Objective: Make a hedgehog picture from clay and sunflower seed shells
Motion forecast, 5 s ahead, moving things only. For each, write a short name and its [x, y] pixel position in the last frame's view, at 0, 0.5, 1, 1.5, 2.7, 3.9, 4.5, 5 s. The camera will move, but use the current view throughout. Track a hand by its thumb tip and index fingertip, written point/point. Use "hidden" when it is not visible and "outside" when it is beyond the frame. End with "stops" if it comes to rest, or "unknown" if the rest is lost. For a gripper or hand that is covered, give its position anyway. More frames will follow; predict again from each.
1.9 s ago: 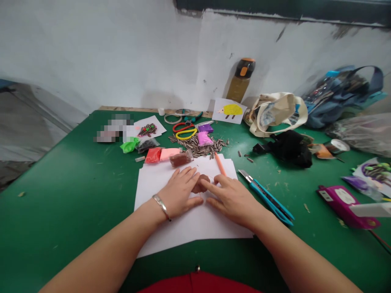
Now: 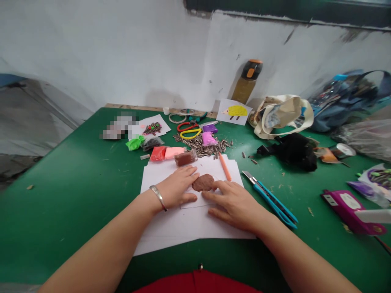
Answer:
right hand: [211, 211]/[202, 196] [214, 209]/[204, 195] [217, 207]/[207, 194] [214, 207]/[205, 196] [208, 207]/[199, 191] [200, 207]/[192, 187] [197, 204]/[191, 188] [197, 206]/[192, 190]

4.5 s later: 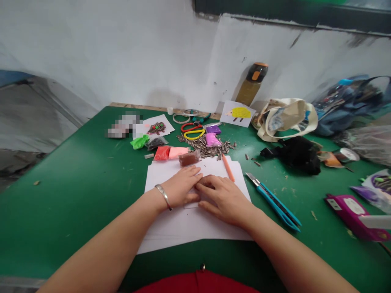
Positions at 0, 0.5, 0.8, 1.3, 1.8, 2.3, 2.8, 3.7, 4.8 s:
right hand: [201, 204]/[195, 187] [201, 206]/[196, 190] [198, 206]/[194, 188] [199, 201]/[197, 185] [200, 199]/[200, 186] [199, 201]/[197, 185] [199, 198]/[200, 186] [222, 185]/[216, 178] [223, 192]/[216, 187]

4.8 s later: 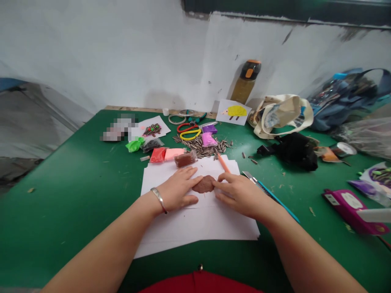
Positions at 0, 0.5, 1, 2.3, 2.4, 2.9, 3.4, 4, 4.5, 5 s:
small plastic bag of brown clay: [185, 159] [185, 159] [187, 159] [195, 171] [195, 173] [193, 174] [193, 174] [193, 176] [185, 169] [191, 172]
small pinch of brown clay: hidden hidden hidden hidden hidden hidden hidden hidden [218, 165] [208, 169]
left hand: [196, 199]/[203, 178] [198, 187]/[204, 170] [183, 163]/[188, 156] [194, 171]/[199, 166] [197, 173]/[200, 171] [200, 176]/[203, 176] [201, 177]/[204, 178] [203, 180]/[205, 179] [194, 166]/[193, 171] [198, 168]/[198, 174]
right hand: [220, 193]/[213, 187] [222, 180]/[215, 177] [201, 161]/[193, 158] unknown

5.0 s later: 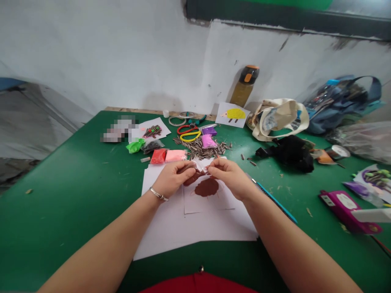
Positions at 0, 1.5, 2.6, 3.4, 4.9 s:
small plastic bag of brown clay: [192, 173] [187, 167] stops
small pinch of brown clay: [208, 170] [213, 176] [212, 180] [211, 178] [217, 178]
left hand: [199, 169]/[199, 175] [214, 174]/[216, 175] [216, 179]/[214, 181] [212, 173]/[210, 182] [216, 190]/[219, 180]
right hand: [210, 169]/[212, 171] [213, 179]/[207, 178] [215, 180]/[210, 173] [216, 179]/[211, 177] [221, 178]/[218, 182]

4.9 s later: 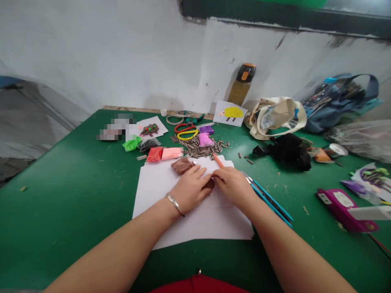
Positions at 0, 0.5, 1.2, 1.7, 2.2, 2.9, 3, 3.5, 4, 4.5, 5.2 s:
left hand: [212, 188]/[215, 178] [213, 191]/[214, 181] [212, 192]/[215, 183] [212, 192]/[214, 181] [211, 192]/[215, 181] [210, 194]/[213, 181] [211, 193]/[214, 181] [211, 195]/[212, 182] [209, 206]/[211, 178] [207, 198]/[209, 182] [207, 198]/[207, 187]
right hand: [217, 176]/[214, 180] [221, 182]/[215, 186] [228, 187]/[221, 190] [227, 196]/[220, 195] [228, 190]/[218, 187] [222, 197]/[217, 198] [225, 195]/[217, 196] [223, 197]/[216, 195] [228, 184]/[216, 180] [223, 187]/[208, 177] [223, 189]/[210, 181]

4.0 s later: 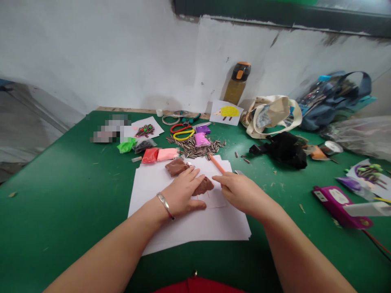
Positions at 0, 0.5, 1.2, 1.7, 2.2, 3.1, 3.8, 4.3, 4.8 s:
left hand: [205, 207]/[207, 178] [203, 199]/[205, 183] [203, 199]/[204, 188] [203, 199]/[203, 187] [202, 198]/[203, 187] [202, 197]/[202, 187] [198, 192]/[202, 187] stops
right hand: [225, 185]/[213, 181] [220, 187]/[204, 178] [220, 190]/[207, 182] [223, 199]/[209, 185] [226, 193]/[212, 187] [226, 192]/[209, 184] [218, 187]/[203, 181] [213, 186]/[199, 178] [214, 186]/[199, 179]

